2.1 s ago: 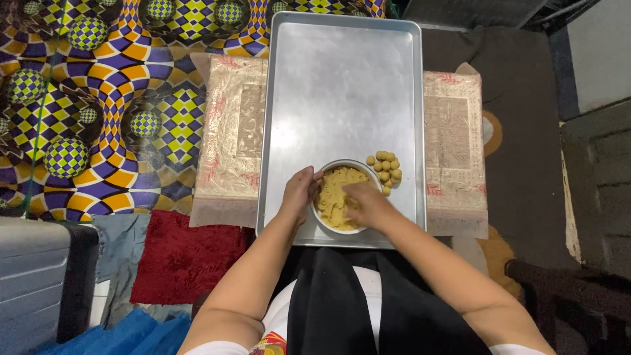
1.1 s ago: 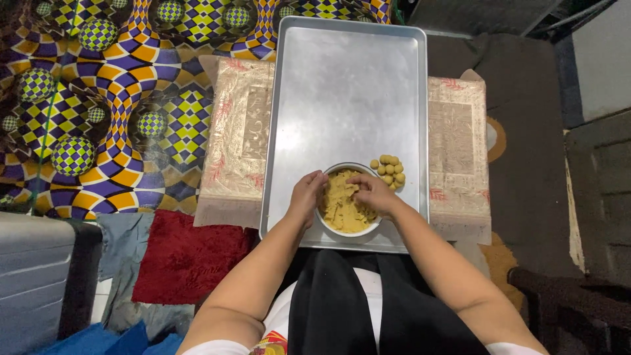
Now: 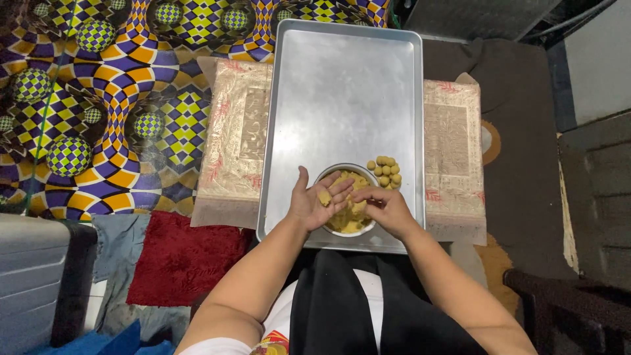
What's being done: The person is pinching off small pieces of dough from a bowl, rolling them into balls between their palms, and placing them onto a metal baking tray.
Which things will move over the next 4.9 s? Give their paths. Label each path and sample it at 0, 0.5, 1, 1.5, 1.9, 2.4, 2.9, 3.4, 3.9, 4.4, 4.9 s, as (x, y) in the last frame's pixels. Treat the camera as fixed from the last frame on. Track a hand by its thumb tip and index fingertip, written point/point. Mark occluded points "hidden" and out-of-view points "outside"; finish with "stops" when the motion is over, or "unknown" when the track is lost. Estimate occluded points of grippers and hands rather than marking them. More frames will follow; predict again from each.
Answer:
left hand: (299, 166)/(340, 174) (306, 166)/(356, 175) (331, 169)/(364, 186) (318, 170)/(355, 180) (317, 165)/(356, 177) (312, 168)/(354, 170) (322, 169)/(369, 170) (322, 173)/(365, 184) (315, 169)/(360, 175) (310, 171)/(354, 174) (311, 174)/(357, 174)
right hand: (359, 206)/(353, 196) (324, 198)/(336, 174) (331, 206)/(352, 161) (315, 244)/(335, 182) (316, 246)/(334, 184) (322, 243)/(338, 185) (338, 201)/(363, 162) (332, 232)/(356, 171) (317, 259)/(325, 194) (320, 247)/(330, 190) (334, 224)/(353, 167)

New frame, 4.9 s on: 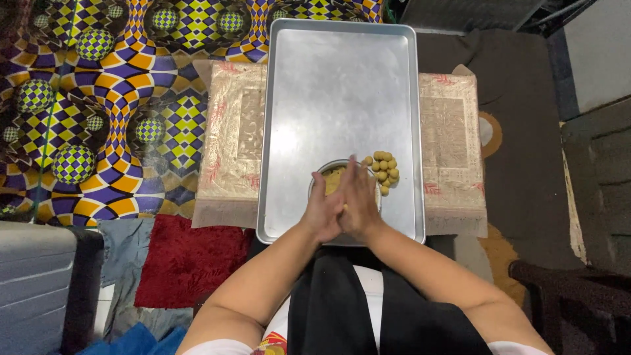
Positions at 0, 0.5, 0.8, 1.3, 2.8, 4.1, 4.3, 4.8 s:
left hand: (308, 173)/(354, 171) (314, 170)/(365, 183) (304, 168)/(358, 172) (307, 159)/(369, 169) (312, 171)/(362, 180) (332, 177)/(360, 186) (338, 181)/(354, 185) (309, 167)/(352, 171)
right hand: (331, 222)/(350, 165) (331, 211)/(348, 162) (327, 222)/(340, 178) (333, 213)/(352, 161) (328, 214)/(336, 173) (340, 216)/(336, 212) (345, 203)/(339, 198) (350, 189)/(343, 162)

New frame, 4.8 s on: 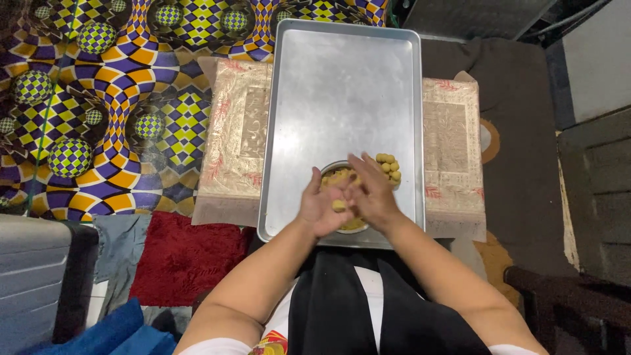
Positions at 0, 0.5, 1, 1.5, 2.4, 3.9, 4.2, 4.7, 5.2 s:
small yellow dough ball: (338, 205) hidden hidden hidden (321, 209) hidden hidden hidden hidden
left hand: (313, 166)/(355, 171) (313, 168)/(364, 176) (323, 167)/(365, 179) (314, 173)/(358, 182) (282, 174)/(338, 185) (282, 175)/(323, 175) (288, 176)/(338, 182) (282, 226)/(297, 188) (285, 174)/(319, 174)
right hand: (354, 188)/(348, 161) (332, 207)/(342, 166) (310, 251)/(325, 183) (320, 238)/(331, 182) (311, 208)/(318, 167) (290, 229)/(299, 176) (304, 241)/(303, 178) (298, 232)/(301, 184) (297, 224)/(300, 184)

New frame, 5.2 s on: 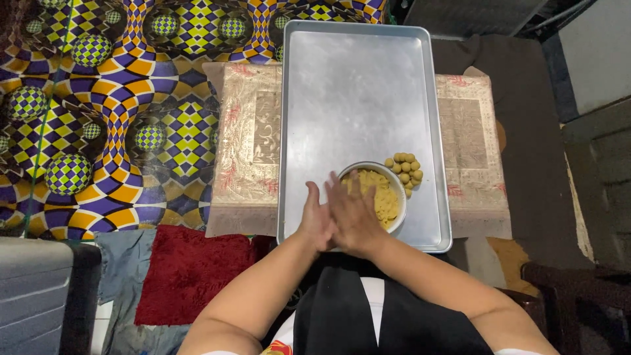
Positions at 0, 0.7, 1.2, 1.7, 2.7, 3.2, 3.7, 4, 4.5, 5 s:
small yellow dough ball: hidden hidden hidden hidden hidden hidden (364, 190) (364, 189) (365, 187) (337, 218)
left hand: (306, 178)/(338, 176) (313, 175)/(331, 178) (323, 187)/(332, 185) (338, 195)/(335, 195) (337, 196)/(335, 195) (338, 197)/(334, 196) (338, 196)/(334, 196) (338, 196)/(334, 197) (338, 196)/(334, 196) (316, 186)/(340, 191)
right hand: (322, 229)/(321, 187) (391, 176)/(391, 165) (359, 214)/(345, 184) (352, 195)/(349, 193) (355, 190)/(356, 188) (349, 199)/(348, 195) (363, 188)/(358, 180) (353, 208)/(351, 197) (358, 190)/(359, 184) (338, 216)/(337, 204)

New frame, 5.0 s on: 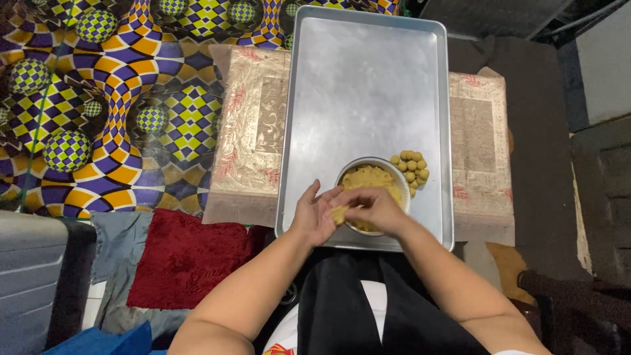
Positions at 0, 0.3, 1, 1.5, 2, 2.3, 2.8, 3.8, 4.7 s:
small yellow dough ball: (339, 214) (330, 218) hidden hidden hidden (327, 219) hidden hidden hidden
left hand: (320, 181)/(344, 187) (310, 177)/(343, 190) (298, 179)/(343, 179) (290, 173)/(330, 173) (295, 168)/(347, 168) (289, 173)/(334, 173) (289, 177)/(344, 172) (296, 178)/(335, 188) (297, 178)/(350, 185)
right hand: (341, 212)/(341, 200) (335, 207)/(331, 205) (310, 242)/(313, 184) (310, 244)/(322, 185) (318, 212)/(339, 166) (316, 226)/(327, 186) (317, 221)/(336, 166) (307, 260)/(315, 193) (315, 219)/(323, 176)

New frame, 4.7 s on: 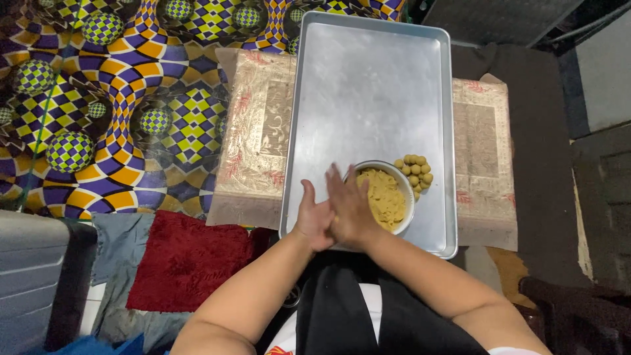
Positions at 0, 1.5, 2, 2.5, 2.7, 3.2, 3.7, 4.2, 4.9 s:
left hand: (301, 178)/(353, 185) (310, 176)/(358, 183) (299, 174)/(347, 179) (299, 176)/(346, 172) (313, 175)/(351, 171) (309, 230)/(322, 190) (304, 174)/(352, 181) (304, 177)/(357, 185) (305, 183)/(353, 188)
right hand: (318, 219)/(326, 176) (321, 227)/(332, 168) (314, 245)/(315, 189) (323, 220)/(337, 174) (320, 228)/(325, 181) (318, 239)/(323, 188) (321, 240)/(322, 191) (326, 228)/(334, 183) (314, 252)/(315, 196)

